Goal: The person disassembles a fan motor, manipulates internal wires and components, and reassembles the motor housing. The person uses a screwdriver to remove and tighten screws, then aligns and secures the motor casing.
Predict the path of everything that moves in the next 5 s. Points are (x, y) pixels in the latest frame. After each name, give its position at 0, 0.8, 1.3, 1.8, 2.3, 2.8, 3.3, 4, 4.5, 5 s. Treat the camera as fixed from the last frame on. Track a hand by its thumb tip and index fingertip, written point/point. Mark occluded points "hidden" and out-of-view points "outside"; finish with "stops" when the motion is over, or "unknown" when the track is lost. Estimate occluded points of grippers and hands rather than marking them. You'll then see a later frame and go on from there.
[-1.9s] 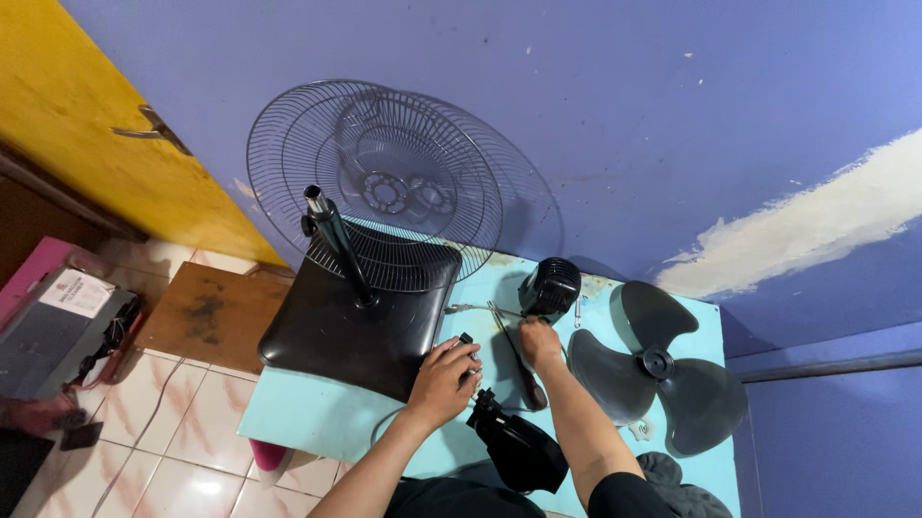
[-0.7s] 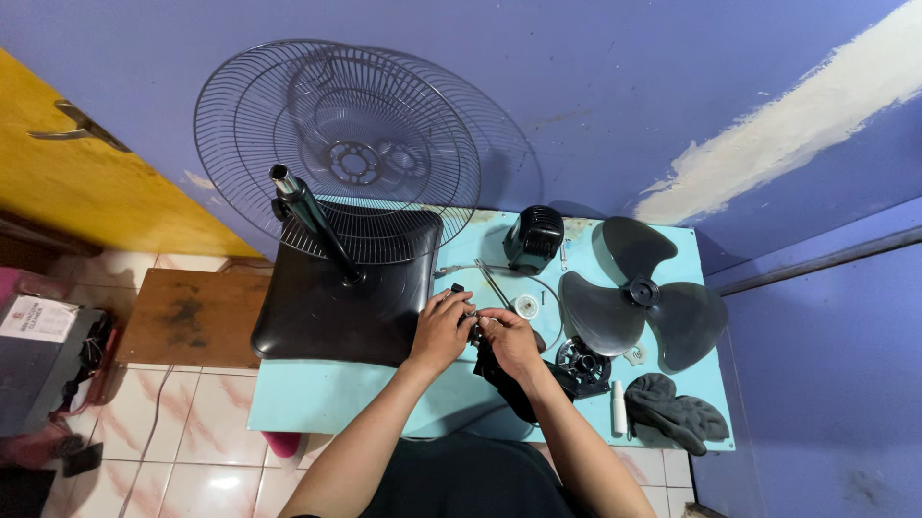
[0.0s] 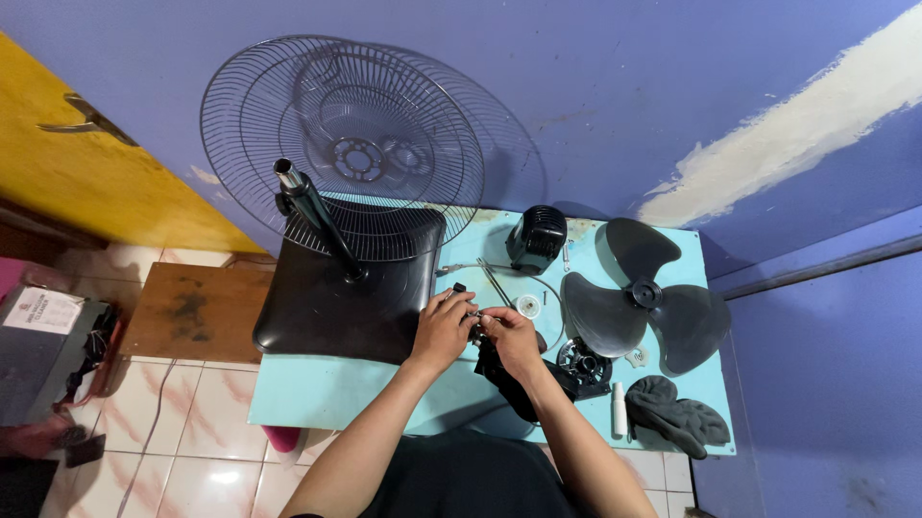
long screwdriver with brown handle: (500, 292) (500, 292) (500, 292) (507, 298) (522, 295) (555, 333) (541, 329) (536, 318) stops
right hand: (485, 317)/(483, 313) (485, 317)/(481, 318) (488, 320)/(482, 316) (526, 331)/(537, 320) (544, 320)/(552, 308) (587, 350)/(588, 335) (575, 344)/(576, 328) (601, 312)/(603, 310) (601, 308)/(598, 310) (602, 303)/(602, 308)

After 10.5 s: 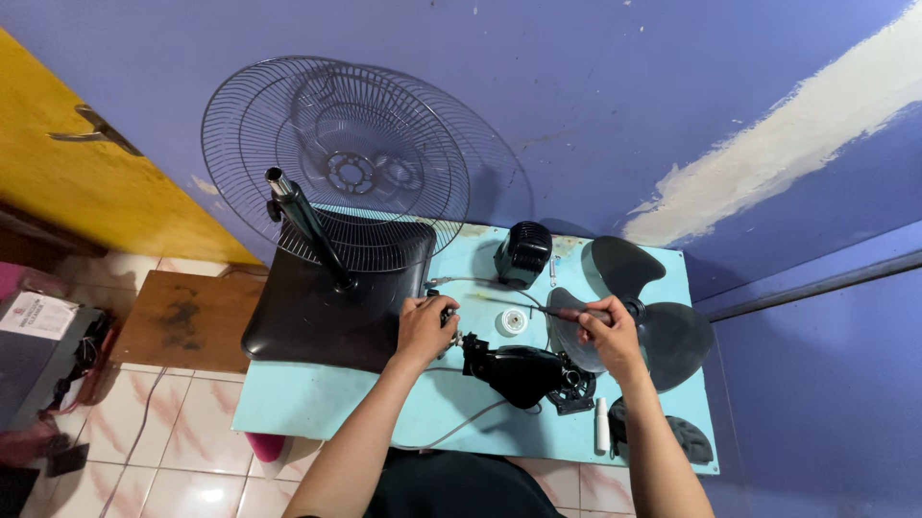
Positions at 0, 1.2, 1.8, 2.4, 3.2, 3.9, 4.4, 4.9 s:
long screwdriver with brown handle: (545, 309) (462, 324) stops
black plastic fan neck housing: (517, 373) (510, 383) (505, 381) (498, 382) (498, 383) (499, 383) (496, 381) (491, 385)
left hand: (458, 319)/(455, 309) (444, 326)/(442, 314) (448, 328)/(454, 310) (421, 309)/(421, 305) (422, 305)/(420, 309) (421, 309)/(422, 311) (445, 334)/(413, 307) (444, 336)/(414, 308)
right hand: (583, 318)/(590, 311) (503, 360)/(499, 361) (488, 399)/(507, 354) (491, 398)/(511, 363) (488, 400)/(507, 364) stops

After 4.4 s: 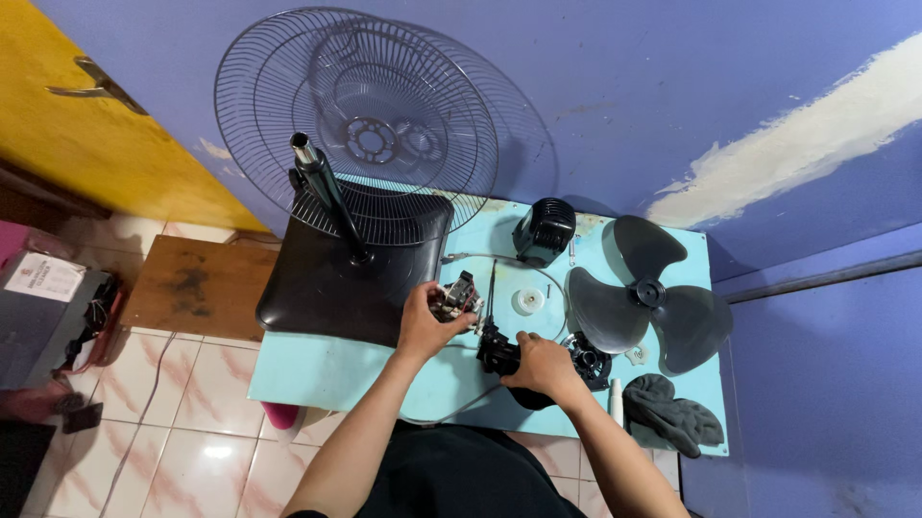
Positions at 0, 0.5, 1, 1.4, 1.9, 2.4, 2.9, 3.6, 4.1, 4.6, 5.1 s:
metal fan motor with wires: (455, 301) (455, 302) (455, 299) (453, 300) (470, 307) (519, 279) (522, 288) (504, 283) (509, 279) (513, 272) (517, 267)
black plastic fan neck housing: (521, 367) (516, 370) (520, 373) (517, 368) (522, 383) (529, 371) (521, 367) (525, 372) (526, 377) (524, 366) (522, 344)
left hand: (467, 314)/(434, 286) (465, 316)/(434, 287) (464, 324)/(441, 282) (464, 327)/(438, 280) (470, 338)/(456, 294) (518, 319)/(515, 269) (523, 334)/(501, 270) (505, 324)/(492, 271) (501, 316)/(497, 268) (507, 312)/(497, 265) (518, 309)/(496, 265)
right hand: (505, 382)/(523, 345) (502, 382)/(520, 348) (503, 384)/(522, 353) (503, 381)/(522, 348) (508, 395)/(526, 356) (521, 385)/(530, 345) (572, 310)/(580, 294) (554, 342)/(570, 309) (512, 365)/(518, 346) (508, 356)/(528, 342) (506, 345)/(535, 333)

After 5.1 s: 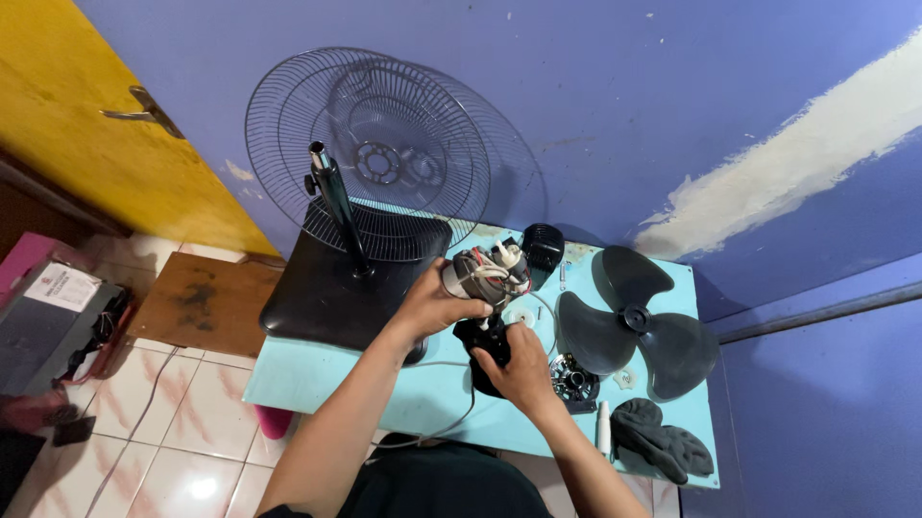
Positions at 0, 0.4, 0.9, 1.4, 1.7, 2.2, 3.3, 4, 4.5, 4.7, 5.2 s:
metal fan motor with wires: (486, 275) (485, 285) (489, 289) (491, 289) (492, 288) (492, 300) (525, 329) (509, 326) (492, 328) (488, 326) (482, 323)
black plastic fan neck housing: (491, 354) (488, 376) (496, 384) (494, 381) (493, 377) (496, 392) hidden (493, 376) hidden hidden hidden
left hand: (483, 312)/(467, 274) (482, 323)/(465, 281) (481, 326)/(471, 283) (485, 328)/(470, 286) (486, 328)/(469, 286) (483, 334)/(473, 288) (502, 372)/(505, 295) (487, 365)/(488, 291) (473, 363)/(473, 297) (466, 366)/(469, 297) (463, 362)/(465, 295)
right hand: (476, 354)/(504, 344) (476, 367)/(500, 357) (483, 373)/(497, 357) (482, 373)/(495, 355) (480, 370)/(500, 354) (482, 377)/(491, 356) (478, 352)/(477, 333) (482, 366)/(480, 347) (516, 342)/(525, 331) (516, 336)/(517, 328) (508, 329)/(511, 325)

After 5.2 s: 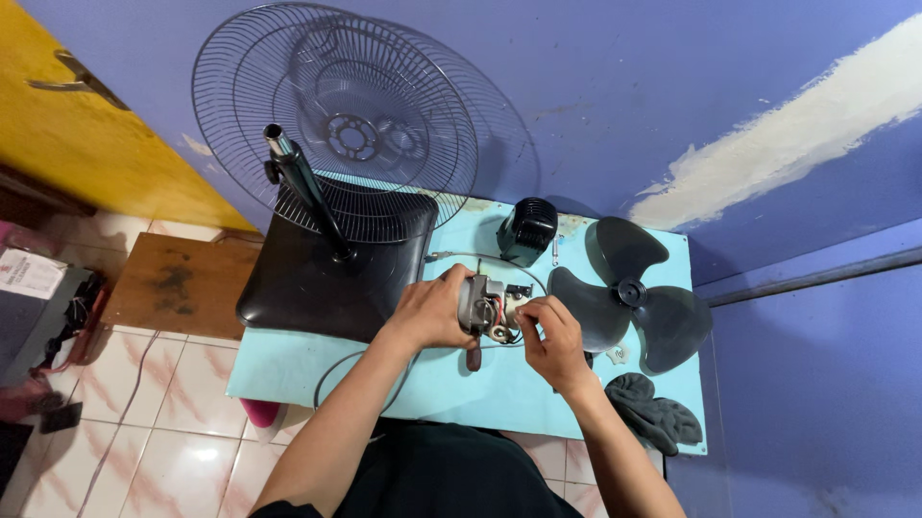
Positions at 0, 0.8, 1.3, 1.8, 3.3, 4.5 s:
metal fan motor with wires: (490, 307) (496, 267) (508, 274) (515, 271) (512, 265) (523, 277)
black plastic fan neck housing: hidden (484, 340) (485, 350) (486, 343) (494, 355) (490, 354)
left hand: (472, 349)/(470, 278) (488, 308)/(471, 248) (497, 316)/(480, 253) (509, 316)/(473, 259) (503, 305)/(477, 256) (508, 322)/(490, 254)
right hand: (518, 313)/(522, 310) (471, 363)/(497, 321) (471, 370)/(493, 324) (464, 360)/(501, 333) (479, 374)/(503, 332) (480, 375)/(489, 327)

